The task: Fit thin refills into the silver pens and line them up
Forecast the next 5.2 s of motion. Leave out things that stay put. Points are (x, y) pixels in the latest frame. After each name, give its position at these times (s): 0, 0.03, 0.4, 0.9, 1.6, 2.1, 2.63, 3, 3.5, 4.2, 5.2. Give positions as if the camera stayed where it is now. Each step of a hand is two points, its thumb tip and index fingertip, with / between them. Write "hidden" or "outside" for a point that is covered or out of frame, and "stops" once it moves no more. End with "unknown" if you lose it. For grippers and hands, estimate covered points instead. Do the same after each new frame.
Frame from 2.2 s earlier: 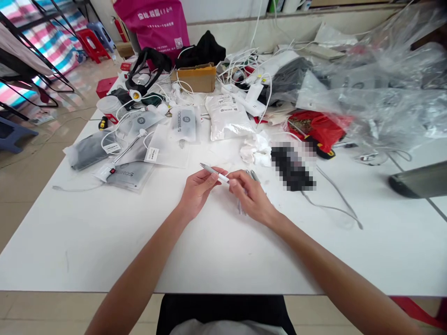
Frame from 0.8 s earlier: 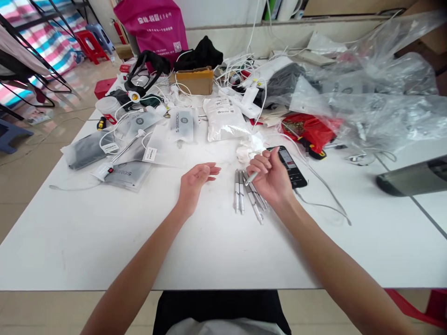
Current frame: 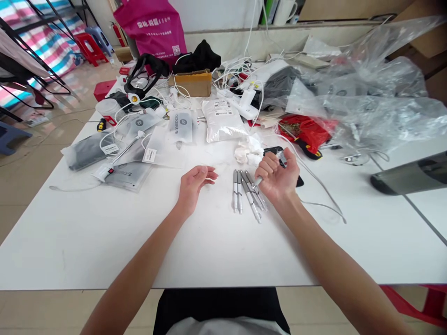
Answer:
silver and white pen: (269, 170) (269, 170) (275, 169) (250, 191) (241, 189) hidden hidden hidden hidden hidden hidden
silver and white pen: (235, 192) (235, 192) (235, 192) (231, 192) (212, 175) (215, 170) (225, 181) (223, 178) (225, 178) (221, 175) (220, 175)
silver and white pen: (251, 198) (251, 198) (251, 198) (241, 201) (230, 190) hidden hidden hidden hidden hidden hidden
silver and white pen: (254, 192) (254, 192) (254, 192) (244, 192) (234, 190) hidden hidden hidden hidden hidden hidden
silver and white pen: (258, 192) (258, 192) (258, 192) (247, 192) (237, 189) hidden hidden hidden hidden hidden hidden
left hand: (207, 167)/(215, 171) (209, 168)/(216, 172) (238, 207)/(245, 190) (237, 206)/(242, 194) (210, 171)/(216, 168) (210, 173)/(211, 170) (210, 169)/(211, 174) (218, 175)/(216, 165) (217, 174)/(219, 170) (217, 173)/(215, 172) (219, 175)/(218, 174)
right hand: (283, 145)/(280, 165) (283, 144)/(279, 164) (284, 169)/(272, 167) (246, 229)/(245, 199) (238, 209)/(235, 193) (220, 183)/(218, 175) (227, 185)/(231, 188) (229, 184)/(231, 186) (229, 183)/(230, 186) (230, 181)/(224, 176) (229, 182)/(223, 175)

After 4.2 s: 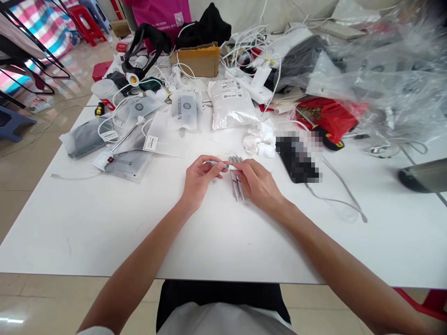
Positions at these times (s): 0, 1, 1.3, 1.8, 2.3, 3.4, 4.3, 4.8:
left hand: (224, 165)/(221, 163) (226, 166)/(225, 165) (226, 166)/(224, 166) (218, 160)/(217, 167) (206, 153)/(209, 161) (228, 167)/(227, 169) (223, 163)/(222, 166) (226, 167)/(225, 165)

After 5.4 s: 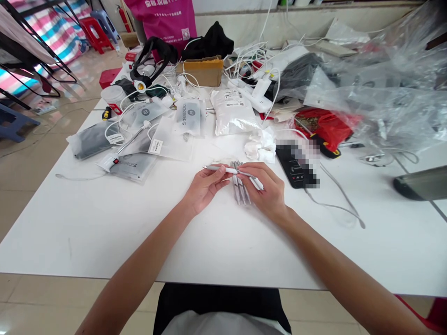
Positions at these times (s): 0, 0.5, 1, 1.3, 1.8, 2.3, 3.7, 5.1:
silver and white pen: (233, 171) (230, 173) (230, 174) (231, 175) (233, 170) (231, 172) (247, 166) (294, 148)
left hand: (225, 167)/(228, 168) (227, 171)/(228, 169) (229, 173)/(231, 169) (230, 174)/(232, 171) (228, 169)/(232, 161) (216, 160)/(220, 160) (236, 179)/(233, 174) (237, 190)/(240, 186)
right hand: (242, 177)/(239, 173) (239, 180)/(238, 179) (236, 181)/(239, 179) (236, 180)/(239, 179) (237, 180)/(238, 180) (235, 180)/(235, 182) (264, 154)/(258, 159) (335, 134)/(304, 148)

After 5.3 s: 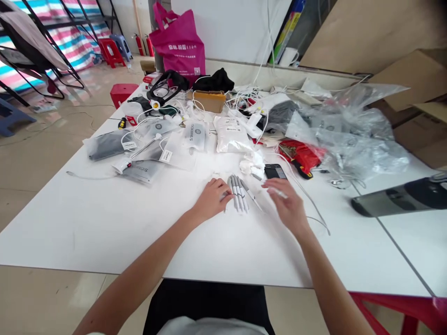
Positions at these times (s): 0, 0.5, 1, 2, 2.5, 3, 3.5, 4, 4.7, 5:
silver and white pen: (251, 195) (243, 194) hidden hidden hidden hidden (241, 202) hidden hidden hidden
silver and white pen: (277, 193) (248, 193) hidden hidden hidden hidden (246, 199) hidden hidden hidden
silver and white pen: (226, 193) (223, 187) (214, 170) (239, 181) (233, 185) (235, 184) (229, 179) (232, 183) stops
left hand: (234, 196)/(231, 196) (222, 193)/(224, 187) (215, 170)/(217, 168) (230, 181)/(230, 173) (231, 181)/(232, 180) (225, 176)/(229, 174) (214, 168)/(217, 167) (222, 174)/(224, 173) (227, 176)/(226, 174) (228, 177)/(226, 170)
right hand: (271, 190)/(264, 185) (239, 211)/(241, 189) (225, 214)/(221, 190) (241, 189)/(238, 188) (237, 192)/(236, 196) (238, 192)/(238, 189) (247, 181)/(253, 170) (237, 191)/(235, 187) (240, 188)/(238, 189) (239, 189)/(236, 186)

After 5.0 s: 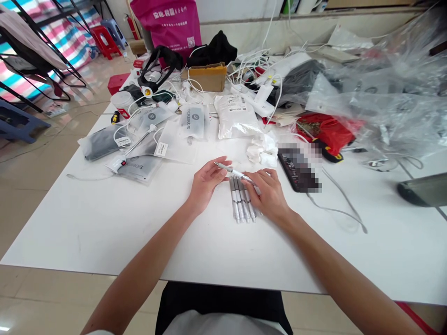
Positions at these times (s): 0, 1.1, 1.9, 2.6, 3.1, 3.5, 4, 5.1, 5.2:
left hand: (228, 170)/(227, 161) (234, 175)/(230, 177) (226, 167)/(222, 173) (215, 160)/(218, 162) (225, 166)/(224, 168) (240, 183)/(233, 177) (237, 176)/(235, 180) (236, 175)/(235, 176) (236, 176)/(236, 176)

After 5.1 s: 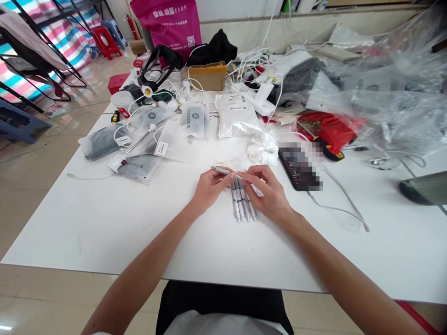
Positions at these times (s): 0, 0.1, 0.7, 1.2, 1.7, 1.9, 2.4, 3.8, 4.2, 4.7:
silver and white pen: (236, 174) (238, 175) (239, 177) (238, 177) (235, 175) (217, 169) (214, 172) (218, 173) stops
left hand: (236, 174)/(235, 175) (236, 175)/(236, 175) (237, 178)/(237, 175) (237, 179)/(237, 175) (230, 172)/(233, 170) (215, 162)/(220, 160) (218, 162)/(223, 169) (223, 167)/(224, 174) (224, 167)/(227, 173) (225, 169)/(234, 177)
right hand: (247, 183)/(238, 174) (248, 182)/(243, 171) (245, 182)/(242, 177) (243, 183)/(239, 181) (244, 183)/(241, 174) (259, 177)/(263, 162) (292, 193)/(311, 179) (291, 191)/(313, 176) (291, 192)/(307, 179) (290, 193)/(307, 181)

